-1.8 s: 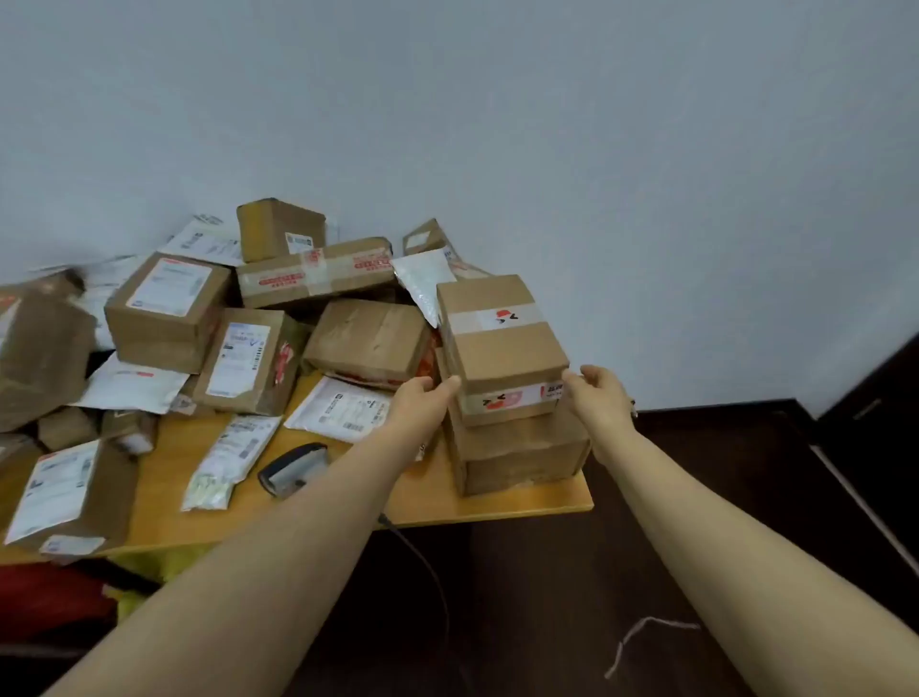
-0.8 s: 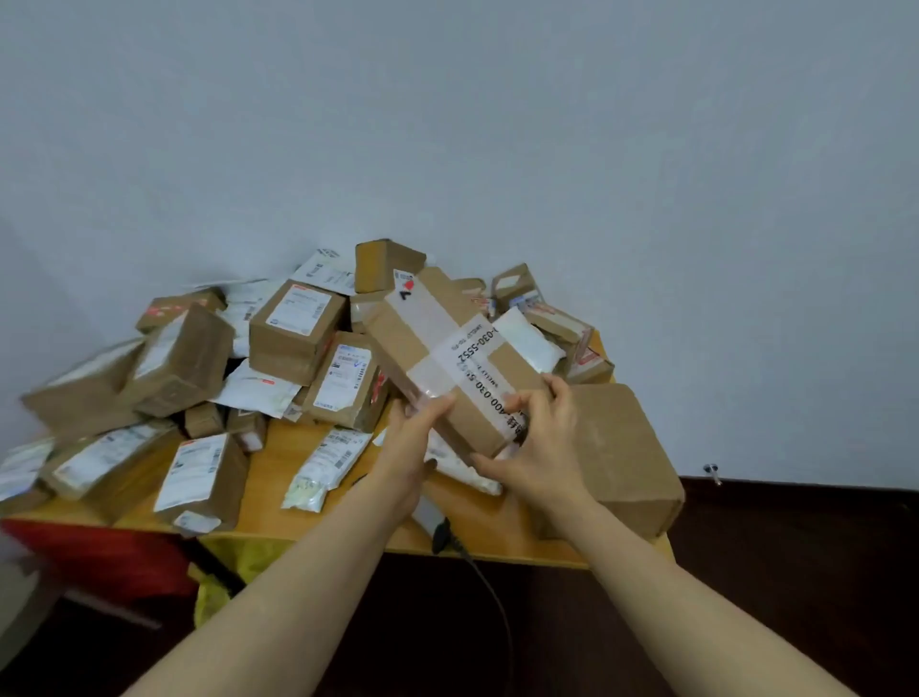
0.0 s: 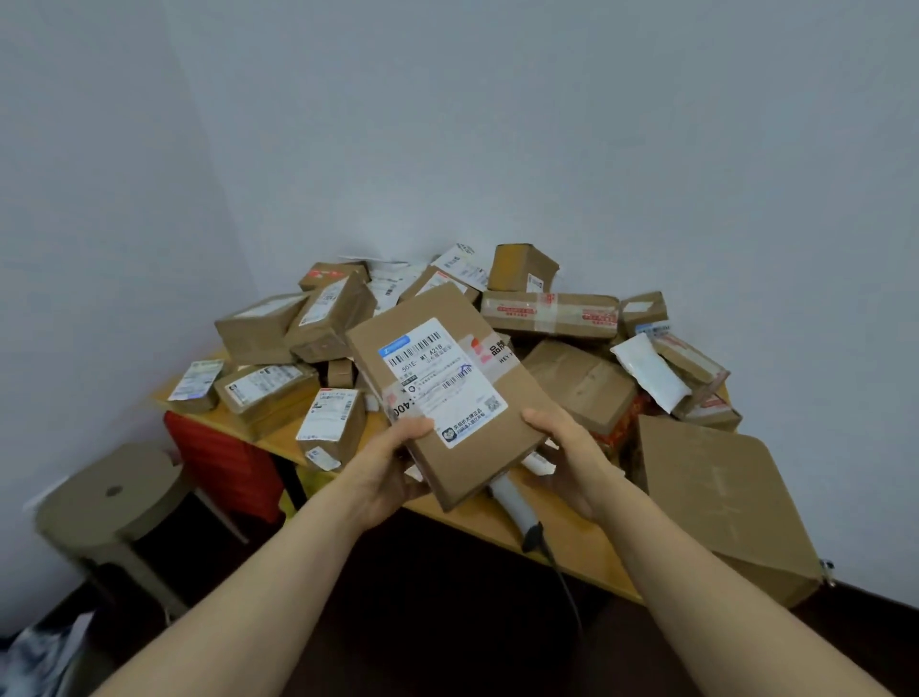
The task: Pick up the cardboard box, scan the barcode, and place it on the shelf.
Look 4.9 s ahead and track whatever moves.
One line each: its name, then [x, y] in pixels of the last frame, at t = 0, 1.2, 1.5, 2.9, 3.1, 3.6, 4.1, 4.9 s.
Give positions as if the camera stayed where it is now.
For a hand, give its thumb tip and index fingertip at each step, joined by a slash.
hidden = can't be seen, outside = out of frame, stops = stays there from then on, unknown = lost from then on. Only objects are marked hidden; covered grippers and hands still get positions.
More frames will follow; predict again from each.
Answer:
small cardboard box with white printed tape: [451, 392] [363, 439] [374, 454] [319, 477] [292, 496] [156, 633] hidden hidden
gray handheld barcode scanner: [513, 503] [510, 467] [502, 490] [516, 507] [502, 519] [386, 600] hidden hidden
left hand: [441, 431]/[439, 413] [369, 468]/[335, 447] [380, 481]/[345, 449] [333, 499]/[265, 470] [310, 518]/[241, 494] [170, 662]/[128, 624] unknown
right hand: [517, 411]/[514, 399] [489, 480]/[496, 481] [471, 516]/[473, 499] [470, 533]/[490, 526] [455, 551]/[473, 541] [347, 644]/[349, 593] unknown

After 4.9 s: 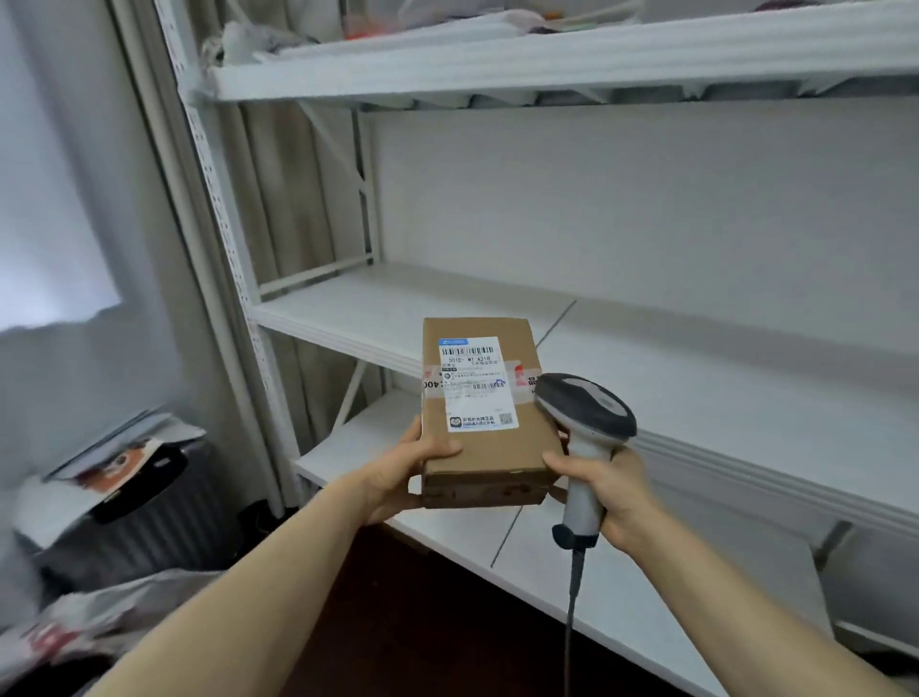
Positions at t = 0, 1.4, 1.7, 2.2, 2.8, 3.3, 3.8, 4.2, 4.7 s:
small cardboard box with white printed tape: [484, 408] [313, 253] [328, 244] [351, 235] [363, 233] [351, 237] hidden hidden hidden
gray handheld barcode scanner: [586, 438] [354, 275] [371, 272] [385, 275] [396, 277] [403, 279] [484, 377] outside hidden
left hand: [465, 453]/[462, 418] [322, 278]/[332, 259] [345, 277]/[349, 245] [370, 270]/[364, 243] [381, 273]/[386, 247] [402, 286]/[416, 259] [477, 363]/[517, 336] outside unknown
right hand: [538, 460]/[550, 440] [335, 273]/[344, 276] [355, 274]/[359, 274] [369, 275]/[372, 276] [378, 275]/[384, 277] [387, 276]/[393, 278] [473, 364]/[476, 371] outside unknown

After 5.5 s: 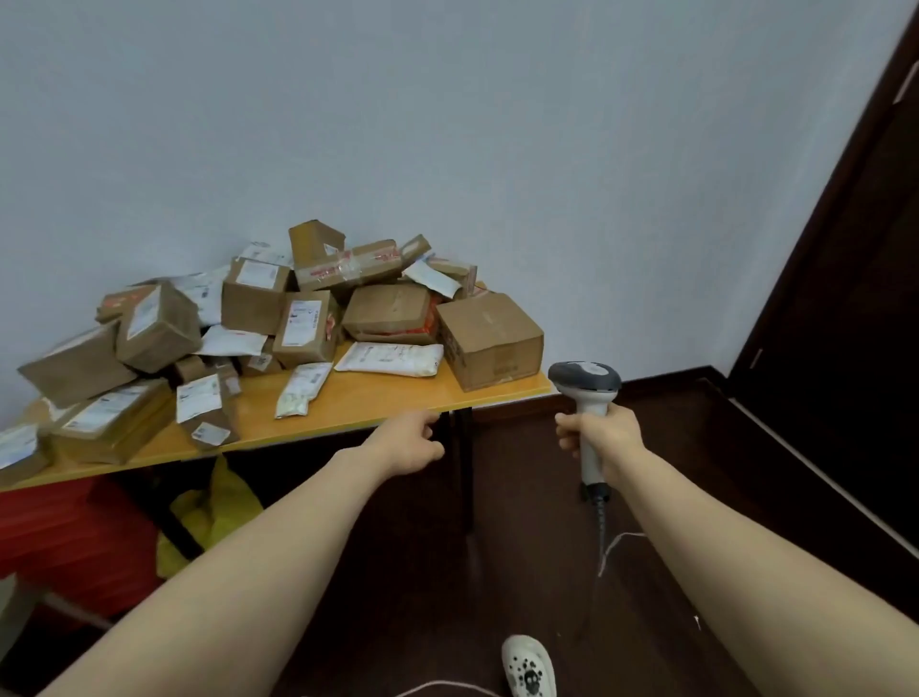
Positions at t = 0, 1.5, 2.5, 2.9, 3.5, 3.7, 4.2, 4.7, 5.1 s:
large cardboard box with 5006 sticker: [490, 339] [476, 315] [472, 335] [483, 336] [481, 336] [484, 339] [490, 361] [494, 352] [505, 357]
gray handheld barcode scanner: [589, 404] [519, 292] [518, 311] [545, 330] [536, 328] [538, 331] [553, 347] [551, 324] [551, 315]
left hand: [443, 448]/[435, 412] [463, 310]/[460, 330] [475, 339]/[455, 359] [470, 339]/[454, 352] [466, 341]/[456, 349] [475, 342]/[458, 358] [471, 340]/[427, 308] [464, 327]/[437, 345] [454, 322]/[458, 363]
right hand: [557, 420]/[566, 421] [503, 306]/[502, 299] [500, 323]/[502, 319] [528, 340]/[532, 337] [520, 340]/[526, 335] [520, 341]/[525, 341] [531, 353]/[545, 362] [533, 334]/[537, 335] [536, 334]/[540, 327]

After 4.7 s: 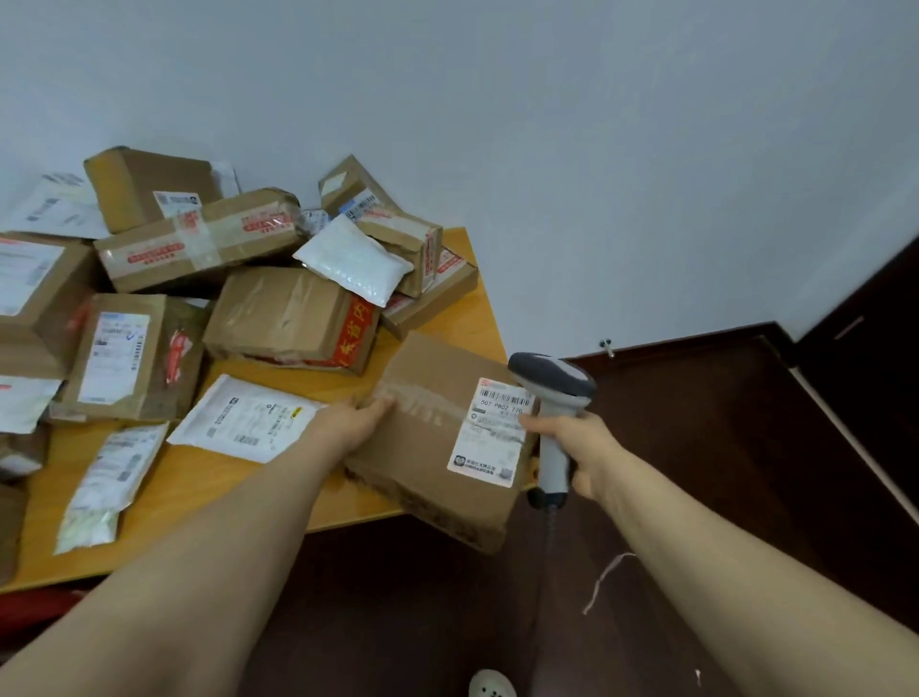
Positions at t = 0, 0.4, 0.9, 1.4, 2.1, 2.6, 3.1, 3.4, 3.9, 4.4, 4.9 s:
large cardboard box with 5006 sticker: [445, 435] [454, 474] [378, 454] [241, 390] [170, 410] [136, 425] [83, 462] outside hidden hidden hidden
gray handheld barcode scanner: [553, 404] [554, 395] [518, 371] [475, 358] [450, 356] [440, 360] [405, 400] [369, 419] outside hidden hidden
left hand: [392, 388]/[353, 401] [361, 402]/[373, 469] [321, 459]/[321, 456] [261, 377]/[185, 350] [214, 378]/[148, 347] [186, 388]/[130, 359] [145, 415]/[105, 392] outside unknown
right hand: [514, 426]/[525, 419] [519, 434]/[530, 415] [479, 421]/[491, 395] [430, 391]/[442, 382] [402, 394]/[424, 392] [397, 400]/[420, 400] [342, 443]/[370, 428] [294, 468]/[331, 417] outside unknown

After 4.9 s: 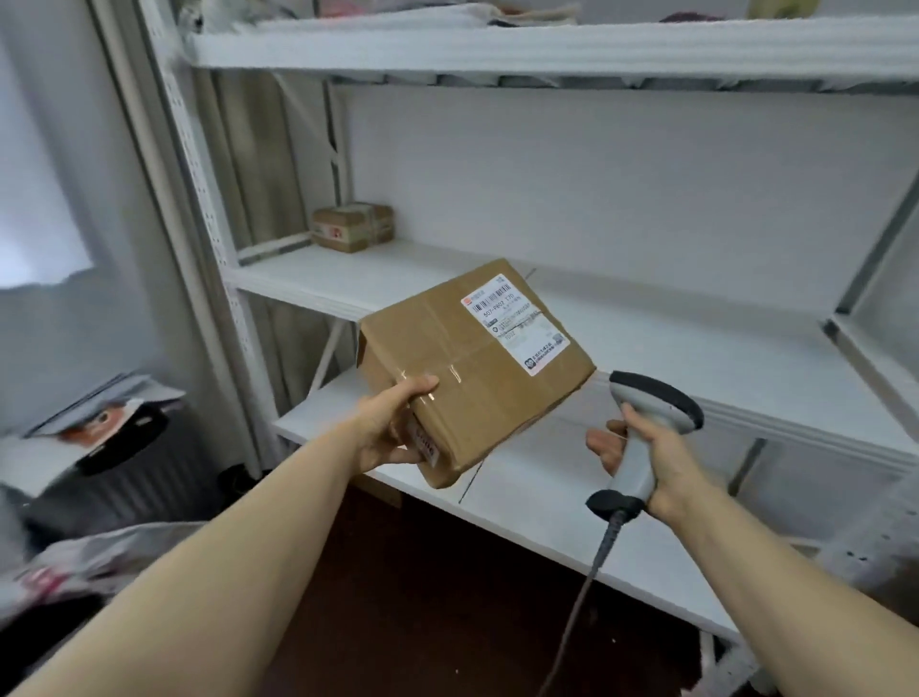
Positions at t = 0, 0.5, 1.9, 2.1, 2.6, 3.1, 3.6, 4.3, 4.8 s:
large cardboard box with 5006 sticker: [474, 368] [369, 262] hidden [351, 201] [352, 207] hidden hidden hidden hidden
gray handheld barcode scanner: [648, 425] [456, 287] [412, 237] [417, 243] [499, 292] [853, 641] hidden hidden hidden
left hand: [441, 385]/[432, 394] [360, 257]/[356, 287] unknown
right hand: [616, 409]/[607, 429] [428, 292]/[432, 292] [395, 240]/[399, 239] [400, 247]/[404, 246] [476, 295]/[482, 295] [767, 608]/[790, 624] unknown

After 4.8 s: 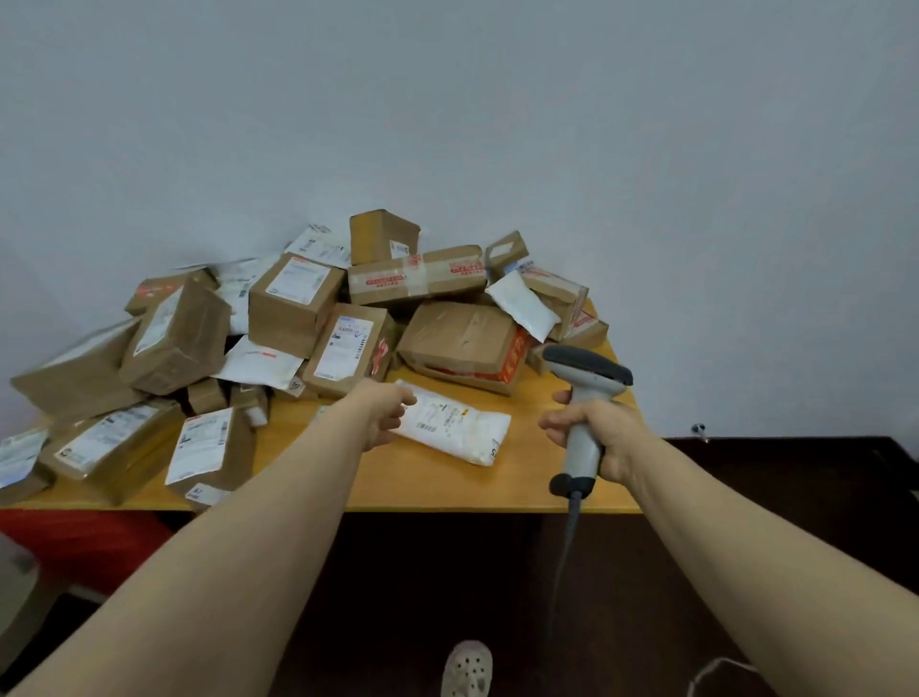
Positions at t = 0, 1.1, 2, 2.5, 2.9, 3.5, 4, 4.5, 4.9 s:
flat cardboard box with red tape: [464, 343] [469, 333] [469, 372] [503, 424] [522, 413] [478, 365] [442, 366] [455, 376] [314, 464]
gray handheld barcode scanner: [586, 395] [539, 344] [577, 345] [625, 374] [640, 395] [622, 353] [578, 342] [567, 338] [415, 417]
left hand: [413, 402]/[402, 399] [433, 327]/[404, 332] [422, 301]/[422, 292] [464, 359]/[438, 384] [466, 362]/[440, 370] [491, 357]/[451, 342] [463, 358]/[402, 341] [457, 365]/[413, 355] [277, 477]/[258, 476]
right hand: [545, 423]/[550, 402] [518, 370]/[511, 350] [549, 373]/[545, 360] [597, 393]/[585, 391] [608, 405]/[602, 405] [590, 355]/[592, 367] [547, 375]/[567, 370] [536, 368]/[539, 353] [389, 468]/[387, 441]

